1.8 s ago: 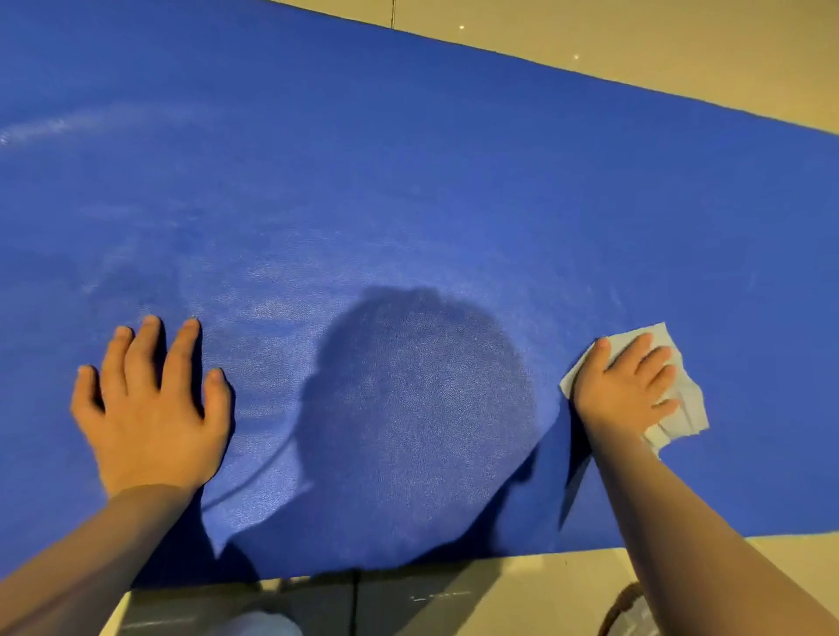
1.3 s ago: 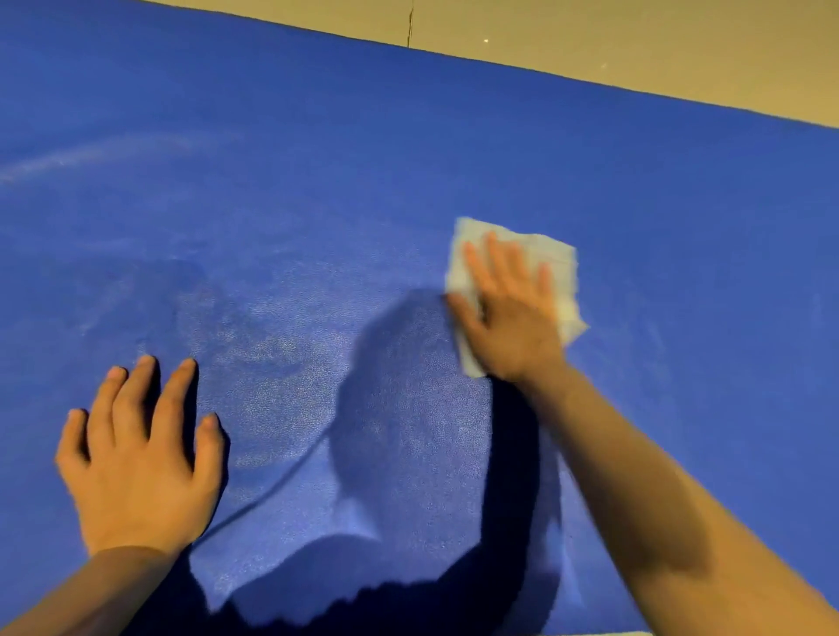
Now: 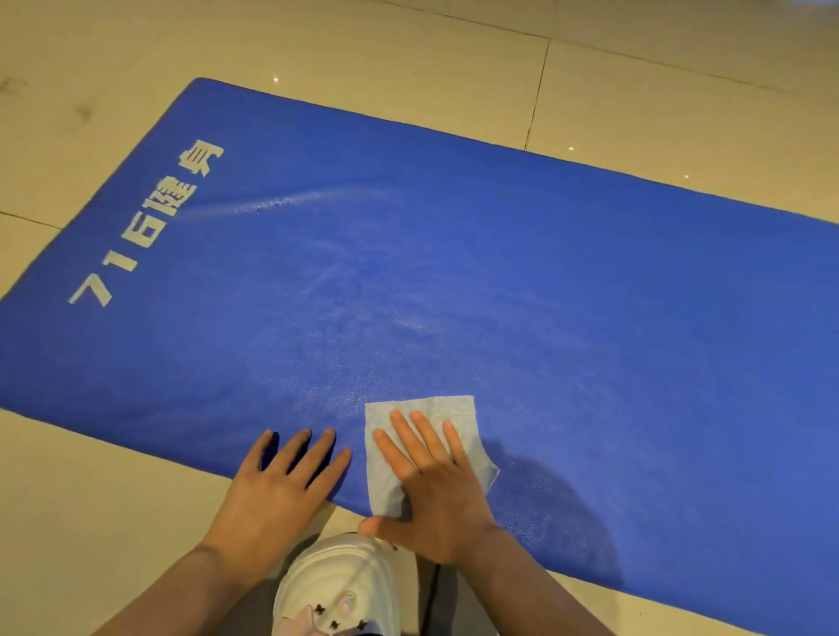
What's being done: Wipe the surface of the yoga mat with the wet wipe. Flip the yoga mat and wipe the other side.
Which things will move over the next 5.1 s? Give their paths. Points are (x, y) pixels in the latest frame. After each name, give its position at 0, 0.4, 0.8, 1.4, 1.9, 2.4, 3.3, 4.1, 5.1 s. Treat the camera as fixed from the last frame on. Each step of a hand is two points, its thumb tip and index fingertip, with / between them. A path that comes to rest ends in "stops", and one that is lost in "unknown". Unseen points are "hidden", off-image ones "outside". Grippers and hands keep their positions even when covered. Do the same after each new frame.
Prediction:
blue yoga mat with white lettering: (498, 321) (525, 323) (679, 248) (776, 272) (705, 278) outside outside outside outside
white wet wipe: (425, 456) (464, 460) (621, 384) outside (722, 517) hidden outside outside outside
left hand: (283, 530)/(333, 447) (343, 435)/(340, 422) (439, 287)/(434, 248) unknown
right hand: (359, 522)/(386, 444) (385, 502)/(408, 401) (629, 408)/(611, 370) outside (728, 567)/(716, 468) unknown

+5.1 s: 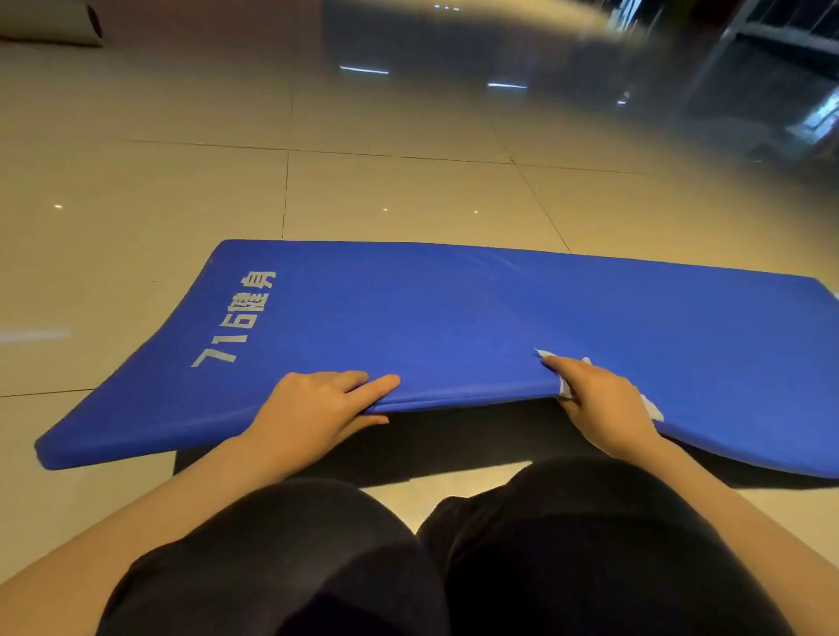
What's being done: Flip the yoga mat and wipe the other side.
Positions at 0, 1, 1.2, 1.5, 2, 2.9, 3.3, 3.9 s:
blue yoga mat with white lettering: (524, 328) (489, 349) (446, 351) stops
white wet wipe: (593, 387) (503, 439) (472, 440) (410, 434) (481, 391) (372, 451) (538, 430) (418, 384)
left hand: (385, 411)/(394, 373) (335, 438)/(322, 420) (316, 442)/(287, 412) (311, 445)/(285, 401) (315, 452)/(287, 412) (326, 448)/(287, 401) (326, 450)/(290, 402) (334, 387)/(319, 364)
right hand: (558, 386)/(544, 350) (463, 474)/(473, 424) (430, 461)/(441, 427) (380, 446)/(369, 431) (457, 375)/(476, 364) (340, 460)/(340, 432) (509, 410)/(535, 401) (385, 386)/(390, 360)

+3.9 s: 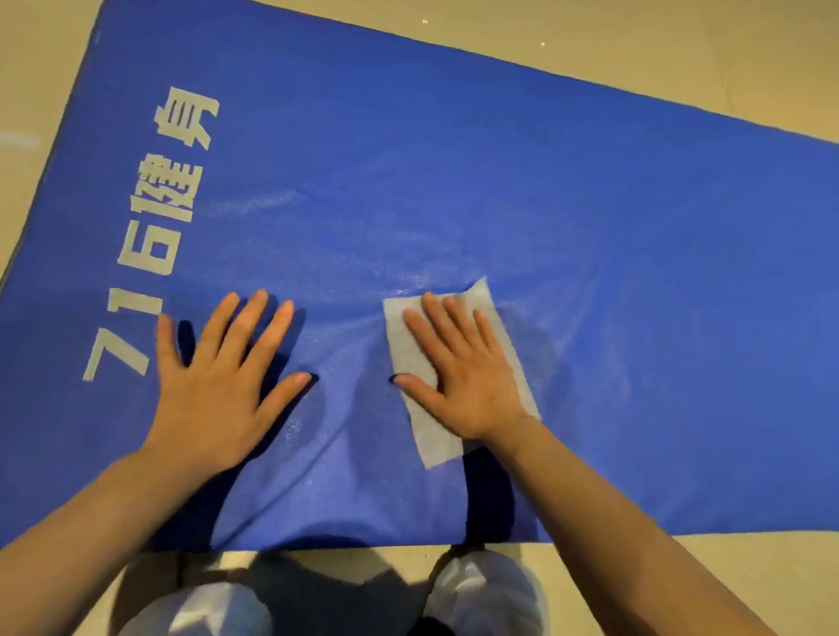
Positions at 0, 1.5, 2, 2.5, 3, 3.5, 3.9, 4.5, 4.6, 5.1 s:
white wet wipe: (456, 370) (434, 350) (483, 167) (497, 94) (565, 121) (556, 122) (558, 138) (525, 174) (475, 183) (645, 277)
left hand: (306, 373)/(286, 313) (310, 292)/(297, 251) (363, 173)/(338, 149) (364, 170)/(337, 149) (365, 171)/(338, 148) (364, 173)/(337, 148) (369, 167)/(341, 145) stops
right hand: (399, 370)/(413, 314) (372, 343)/(393, 290) (433, 160)/(444, 119) (466, 52)/(488, 40) (526, 96)/(552, 69) (532, 84)/(575, 80) (518, 125)/(535, 91) (495, 138)/(536, 122) (430, 160)/(457, 127) (625, 238)/(654, 237)

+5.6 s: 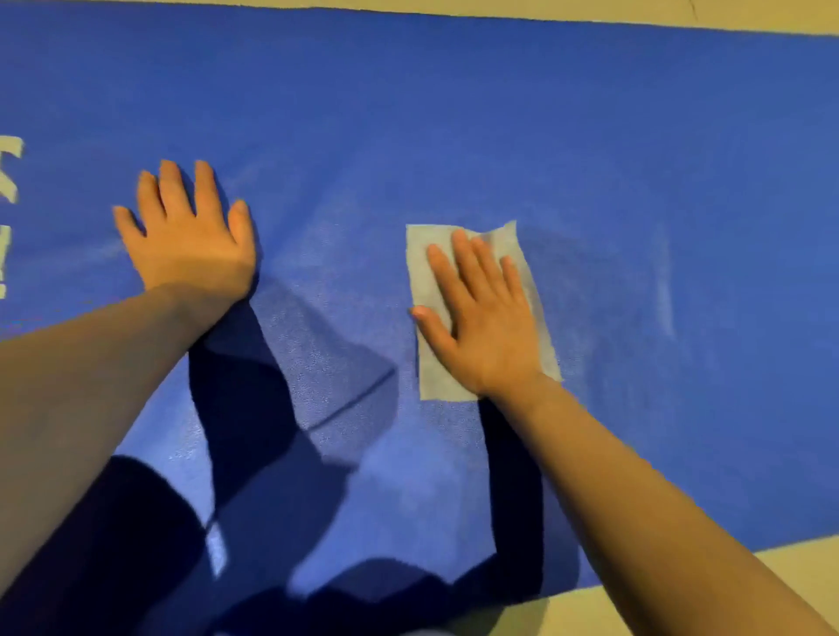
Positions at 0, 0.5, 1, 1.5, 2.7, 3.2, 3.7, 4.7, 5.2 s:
white wet wipe: (478, 312) (625, 392) (521, 484) (421, 517) (395, 518) (651, 461) (560, 365) (659, 277) (401, 191)
left hand: (232, 206)/(195, 170) (238, 446)/(213, 399) (239, 461)/(210, 408) (235, 463)/(208, 409) (237, 459)/(209, 407) (237, 456)/(210, 405) (238, 458)/(208, 407) (252, 245)/(209, 217) (257, 244)/(213, 222)
right hand: (420, 309)/(438, 256) (583, 351)/(625, 326) (471, 461)/(493, 405) (354, 531)/(365, 452) (370, 630)/(340, 507) (572, 444)/(638, 391) (515, 370)/(524, 313) (620, 245)/(660, 230) (362, 200)/(360, 163)

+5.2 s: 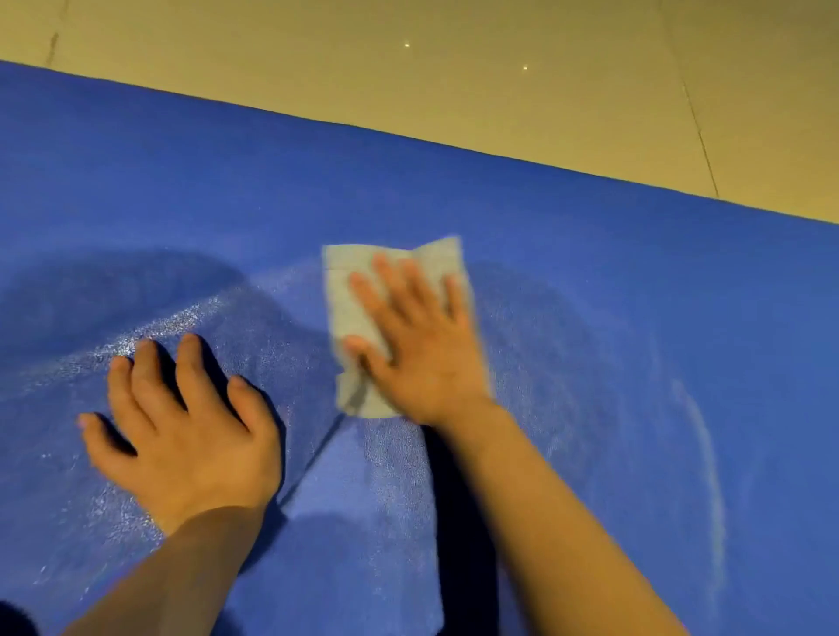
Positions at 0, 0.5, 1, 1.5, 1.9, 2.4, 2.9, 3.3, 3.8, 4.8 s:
white wet wipe: (404, 330) (486, 227) (595, 210) (393, 184) (670, 250) (422, 273) (622, 231) (347, 193) (429, 249) outside
left hand: (224, 384)/(177, 348) (264, 367)/(188, 342) (264, 375)/(193, 345) (262, 372)/(193, 344) (265, 371)/(196, 334) (267, 369)/(198, 332) (263, 372)/(196, 344) (264, 375)/(189, 345) (263, 376)/(190, 345) (130, 557)/(112, 490)
right hand: (358, 340)/(363, 289) (444, 209)/(495, 184) (560, 193)/(593, 173) (339, 205)/(361, 150) (639, 235)/(676, 227) (373, 278)/(420, 234) (595, 196)/(632, 200) (295, 216)/(306, 159) (387, 247)/(421, 211) outside

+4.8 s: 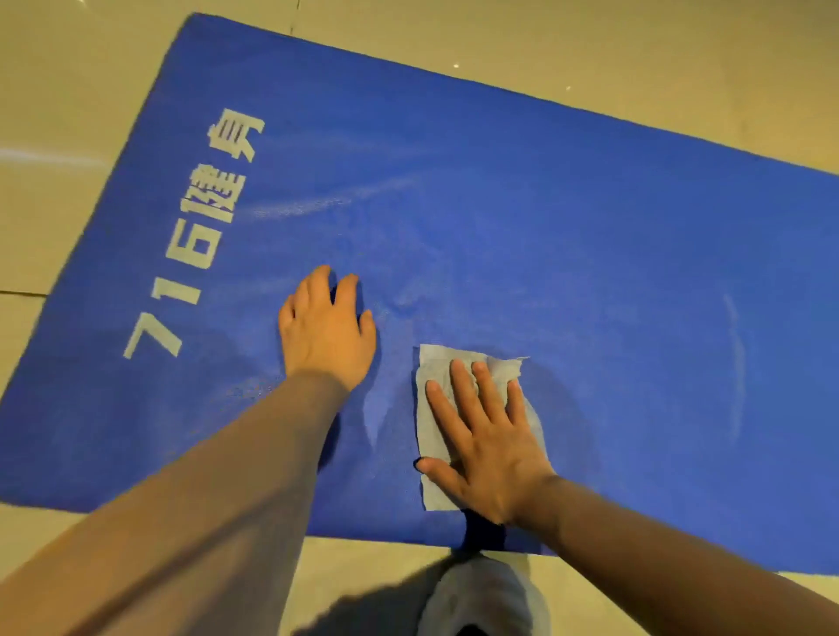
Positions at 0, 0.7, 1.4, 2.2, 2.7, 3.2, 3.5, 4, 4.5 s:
white wet wipe: (475, 426) (475, 424) (254, 393) (237, 427) (237, 427) (237, 427) (237, 427) (265, 383) (328, 449)
left hand: (364, 306)/(348, 275) (504, 422)/(493, 372) (296, 402)/(280, 339) (49, 380)/(182, 132) unknown
right hand: (417, 442)/(439, 390) (530, 443)/(560, 383) (543, 472)/(557, 386) unknown

